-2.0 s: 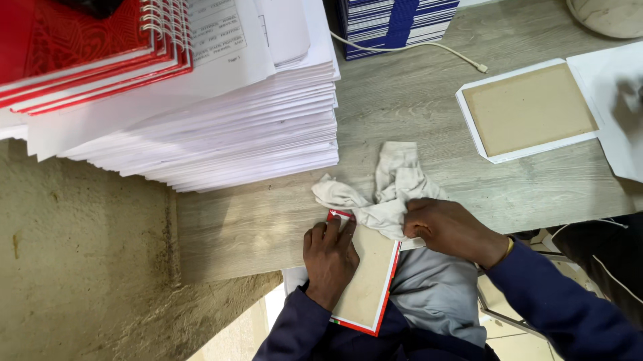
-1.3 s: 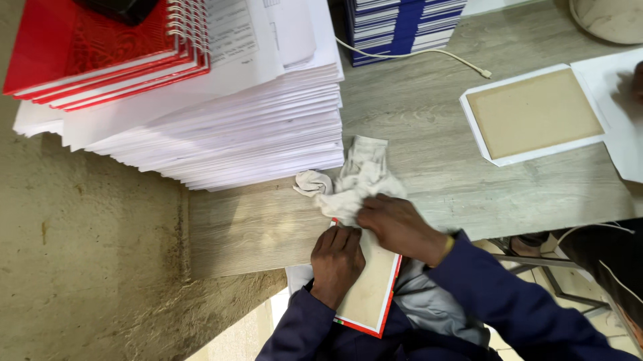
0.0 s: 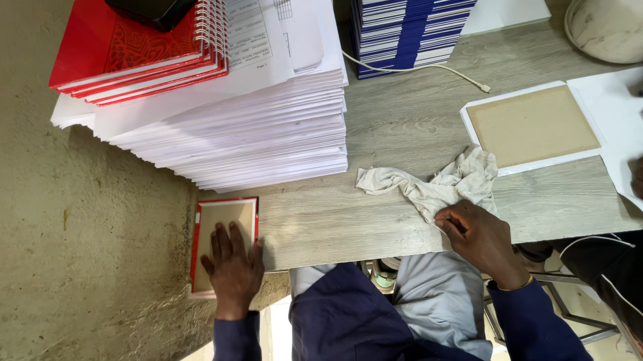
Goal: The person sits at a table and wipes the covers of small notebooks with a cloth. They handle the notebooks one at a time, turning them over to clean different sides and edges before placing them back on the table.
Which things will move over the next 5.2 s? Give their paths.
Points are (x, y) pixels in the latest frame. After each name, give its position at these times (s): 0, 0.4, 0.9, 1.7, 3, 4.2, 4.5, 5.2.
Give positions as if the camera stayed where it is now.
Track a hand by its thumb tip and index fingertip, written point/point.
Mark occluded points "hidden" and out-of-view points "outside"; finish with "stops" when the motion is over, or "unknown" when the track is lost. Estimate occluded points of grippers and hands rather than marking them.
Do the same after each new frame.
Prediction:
off-white cloth: (449, 188) (425, 178) (414, 160) (411, 152) (440, 116) stops
red-edged notebook cover board: (532, 126) (532, 126) (530, 125) (511, 239) (376, 254) (381, 236) stops
left hand: (259, 243)/(232, 222) (253, 228)/(231, 211) (315, 239)/(317, 220) (423, 198)/(420, 183) (320, 257)/(323, 249) (358, 218)/(356, 208) (360, 215)/(355, 192) (360, 222)/(363, 195)
right hand: (440, 221)/(440, 222) (411, 223)/(408, 210) (489, 179)/(504, 153) (471, 275)/(479, 235) (418, 221)/(419, 225) (370, 215)/(368, 198) (374, 220)/(368, 205) (385, 220)/(387, 203)

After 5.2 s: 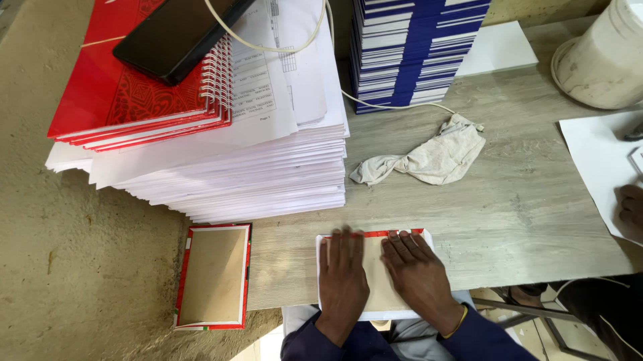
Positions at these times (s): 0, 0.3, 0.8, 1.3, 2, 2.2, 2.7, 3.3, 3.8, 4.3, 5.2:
off-white cloth: (437, 156) (437, 156) (437, 156) (387, 213) (365, 207) (367, 207) (421, 205) (445, 184) stops
red-edged notebook cover board: (378, 274) (378, 277) (378, 289) (377, 286) (375, 290) (377, 291) (406, 290) (385, 325) (376, 269) (378, 259) (377, 264)
left hand: (357, 262)/(359, 235) (353, 260)/(346, 236) (356, 271)/(361, 239) (356, 263)/(362, 241) (352, 272)/(360, 266) (355, 273)/(358, 271) (404, 350)/(395, 329) (363, 316)/(370, 309) (330, 242)/(325, 236) (357, 245)/(352, 229) (361, 248)/(363, 228)
right hand: (381, 260)/(384, 243) (383, 256)/(397, 228) (413, 245)/(422, 242) (393, 255)/(399, 257) (333, 240)/(340, 239) (332, 240)/(342, 235) (404, 226)/(403, 220) (413, 303)/(398, 275) (404, 237)/(401, 231) (360, 242)/(363, 225) (373, 251)/(388, 224)

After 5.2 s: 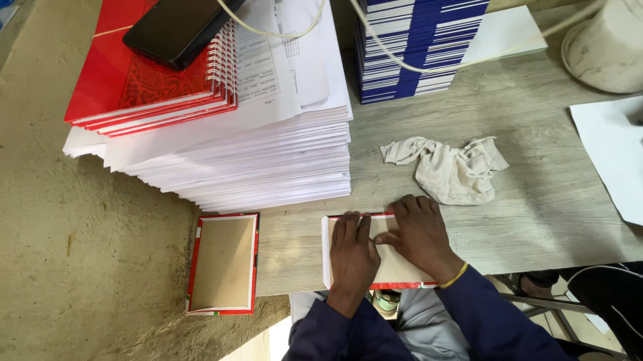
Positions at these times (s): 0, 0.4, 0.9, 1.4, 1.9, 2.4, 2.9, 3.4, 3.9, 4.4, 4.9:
off-white cloth: (450, 170) (450, 170) (450, 170) (450, 170) (450, 170) (450, 170) (450, 170) (450, 170) (386, 181) (394, 187) (390, 181)
left hand: (366, 235)/(367, 215) (365, 234)/(368, 216) (365, 232)/(367, 216) (365, 232)/(367, 216) (365, 231)/(367, 216) (366, 232)/(367, 216) (368, 232)/(361, 213) (368, 231)/(368, 212) (371, 229)/(371, 215) (371, 230)/(370, 214) (372, 241)/(372, 229)
right hand: (377, 238)/(392, 212) (388, 232)/(394, 227) (396, 233)/(411, 213) (395, 232)/(410, 218) (395, 233)/(408, 219) (393, 233)/(409, 217) (394, 232)/(408, 216) (398, 233)/(407, 216) (375, 222)/(382, 224) (382, 227)/(390, 228) (360, 219)/(375, 216)

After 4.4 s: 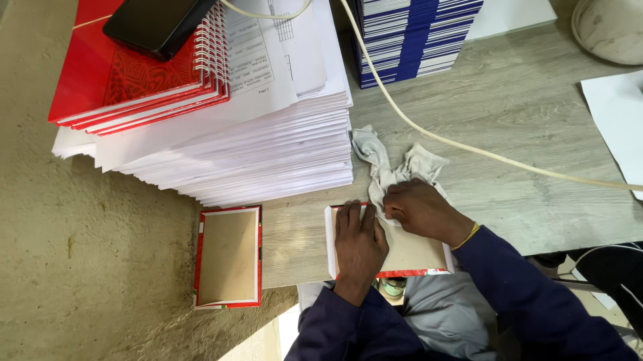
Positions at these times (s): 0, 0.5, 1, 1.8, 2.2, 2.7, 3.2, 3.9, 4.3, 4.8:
off-white cloth: (397, 174) (393, 169) (381, 171) (471, 141) stops
red-edged notebook cover board: (388, 241) (390, 251) (392, 252) (395, 252) (389, 280) (392, 274) (393, 270) (383, 266) (387, 266) (395, 265)
left hand: (374, 219)/(372, 204) (375, 230)/(375, 219) (379, 241)/(381, 236) (413, 316)/(405, 325) (380, 291)/(376, 274) (349, 242)/(352, 260) (347, 240)/(347, 231) (340, 229)/(339, 223) stops
right hand: (386, 216)/(394, 217) (363, 208)/(378, 205) (339, 211)/(357, 208) (418, 209)/(412, 201) (408, 228)/(413, 244) (416, 223)/(409, 222) (413, 221)/(414, 215) (412, 215)/(401, 215) (416, 212)/(412, 214) (422, 208)/(422, 220)

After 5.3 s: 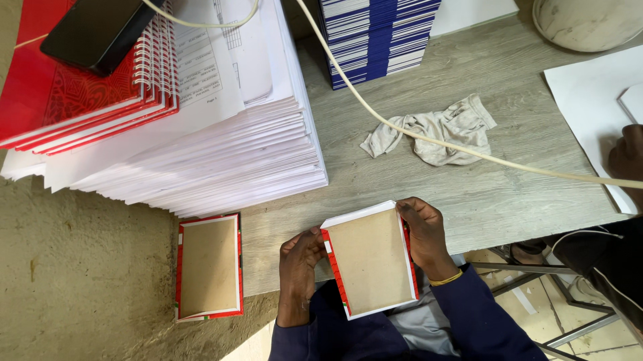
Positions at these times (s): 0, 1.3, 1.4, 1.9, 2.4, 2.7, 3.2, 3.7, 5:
off-white cloth: (441, 133) (441, 133) (441, 133) (441, 133) (441, 133) (432, 136) (382, 187) (398, 189) (412, 200)
red-edged notebook cover board: (370, 261) (376, 265) (374, 261) (370, 256) (356, 277) (355, 280) (356, 278) (356, 278) (348, 275)
left hand: (317, 231)/(321, 234) (327, 230)/(335, 224) (324, 219)/(332, 213) (322, 213)/(327, 203) (337, 242)/(349, 214) (338, 237)/(349, 220) (340, 237)/(350, 222) (340, 238)/(348, 223) (398, 320)/(397, 315)
right hand: (399, 205)/(398, 213) (399, 212)/(397, 216) (395, 203)/(391, 204) (356, 221)/(364, 199) (374, 249)/(373, 233) (419, 177)/(413, 173) (386, 230)/(393, 232) (399, 231)/(405, 235) (386, 240)/(344, 219)

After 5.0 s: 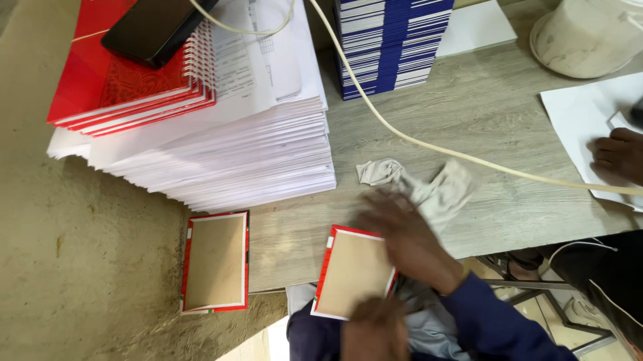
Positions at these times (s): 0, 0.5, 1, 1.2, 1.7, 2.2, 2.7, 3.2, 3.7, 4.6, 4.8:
off-white cloth: (427, 189) (436, 211) stops
red-edged notebook cover board: (355, 275) (353, 286) (362, 264) (359, 270) (359, 274) (373, 275) (361, 269) (364, 269) stops
left hand: (402, 321)/(400, 316) (379, 321)/(378, 311) (341, 283)/(344, 288) (316, 258)/(329, 244) (315, 248)/(318, 241) (326, 250)/(332, 242) (316, 241)/(320, 233) (325, 243)/(323, 233) (320, 238)/(326, 229) (323, 243)/(328, 253) (327, 246)/(332, 242)
right hand: (392, 242)/(354, 220) (379, 236)/(356, 233) (387, 217)/(365, 203) (383, 226)/(375, 228) (385, 233)/(377, 228) (389, 222)/(387, 214) (393, 223)/(387, 219) (394, 223)/(395, 228) (399, 221)/(398, 225) stops

